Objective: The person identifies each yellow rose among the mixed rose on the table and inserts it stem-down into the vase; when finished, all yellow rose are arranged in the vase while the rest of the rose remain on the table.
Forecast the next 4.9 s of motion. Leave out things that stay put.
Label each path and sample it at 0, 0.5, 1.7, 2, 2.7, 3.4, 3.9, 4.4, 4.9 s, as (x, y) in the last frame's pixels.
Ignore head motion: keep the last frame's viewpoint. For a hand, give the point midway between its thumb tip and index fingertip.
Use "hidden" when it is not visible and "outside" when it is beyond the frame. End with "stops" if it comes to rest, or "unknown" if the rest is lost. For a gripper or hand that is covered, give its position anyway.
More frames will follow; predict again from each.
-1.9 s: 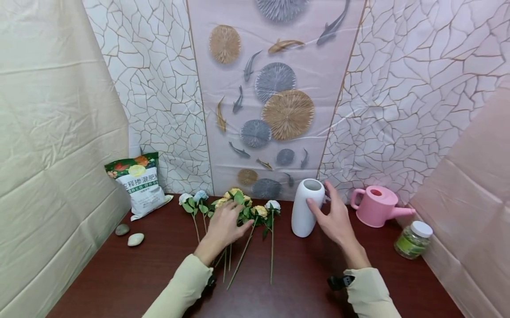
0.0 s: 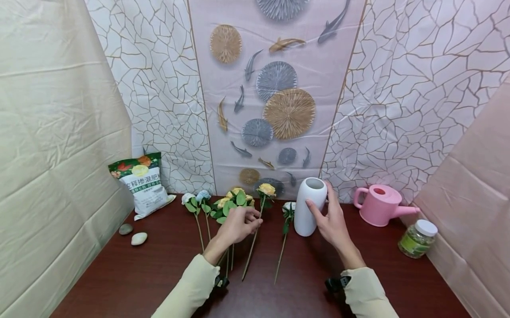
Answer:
yellow rose: (262, 207) (266, 198) (266, 132) (287, 142) (321, 161) (324, 171) stops
left hand: (267, 218) (271, 211) (288, 148) (301, 157) (318, 180) (314, 184) (281, 202) (244, 210) (241, 219)

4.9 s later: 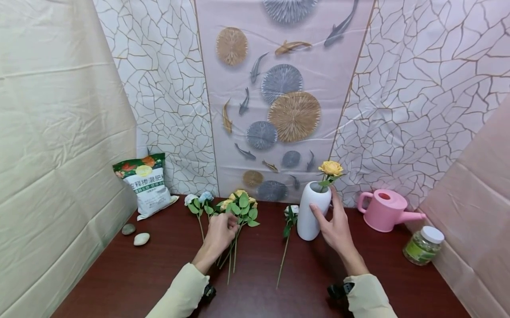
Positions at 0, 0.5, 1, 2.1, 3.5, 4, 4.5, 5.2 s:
yellow rose: (241, 208) (241, 209) (242, 208) (246, 191) (266, 135) (289, 140) (308, 149) (311, 163)
left hand: (243, 221) (244, 225) (245, 225) (254, 212) (292, 158) (308, 164) (316, 176) (319, 179)

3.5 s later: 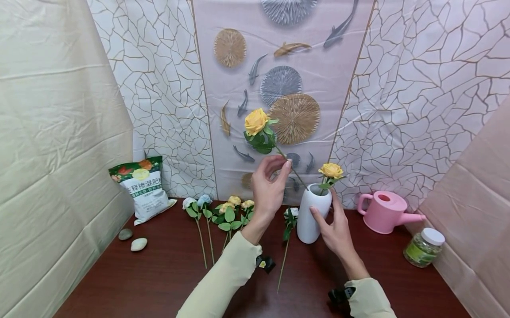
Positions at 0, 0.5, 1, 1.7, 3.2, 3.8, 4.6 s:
yellow rose: (266, 138) (289, 143) (308, 152) (311, 166) (317, 163) (321, 167) (317, 175)
left hand: (292, 161) (308, 167) (316, 178) (319, 181) (318, 179) (317, 181) (293, 189)

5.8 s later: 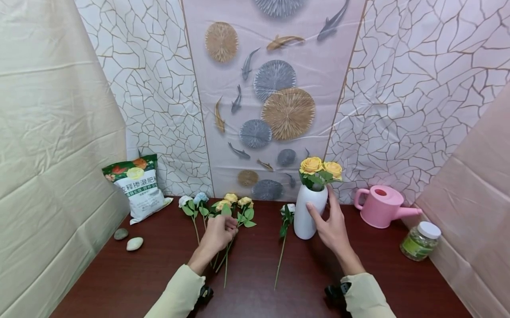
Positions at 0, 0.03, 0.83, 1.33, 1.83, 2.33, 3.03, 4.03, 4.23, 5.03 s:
yellow rose: (243, 215) (243, 215) (244, 215) (248, 214) (251, 200) (256, 181) (272, 143) (288, 138) (290, 147) (288, 158)
left hand: (243, 226) (243, 227) (245, 232) (248, 231) (253, 223) (261, 206) (282, 171) (303, 164) (306, 171) (306, 174)

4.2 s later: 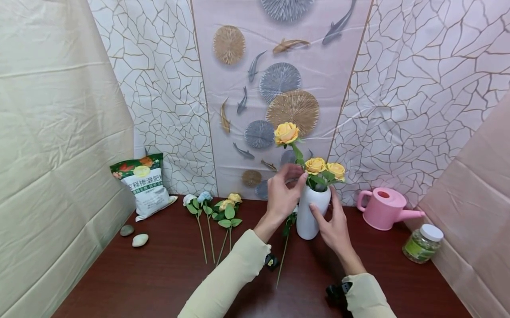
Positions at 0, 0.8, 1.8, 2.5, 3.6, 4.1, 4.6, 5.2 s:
yellow rose: (294, 148) (292, 159) (307, 161) (312, 161) stops
left hand: (310, 172) (309, 174) (313, 173) (315, 176) (262, 200) (236, 210) (235, 223) (238, 233)

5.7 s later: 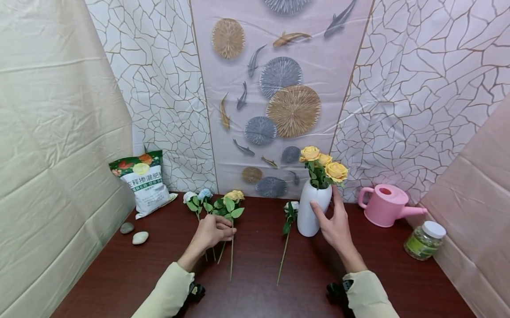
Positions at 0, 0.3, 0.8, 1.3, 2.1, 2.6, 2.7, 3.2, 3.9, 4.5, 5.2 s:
yellow rose: (232, 212) (234, 210) (242, 204) (245, 193) (256, 150) (261, 133) (261, 133) (282, 144) (298, 158) stops
left hand: (240, 227) (241, 226) (245, 221) (250, 210) (274, 174) (285, 153) (287, 153) (300, 161) (312, 175) (312, 176) (310, 169)

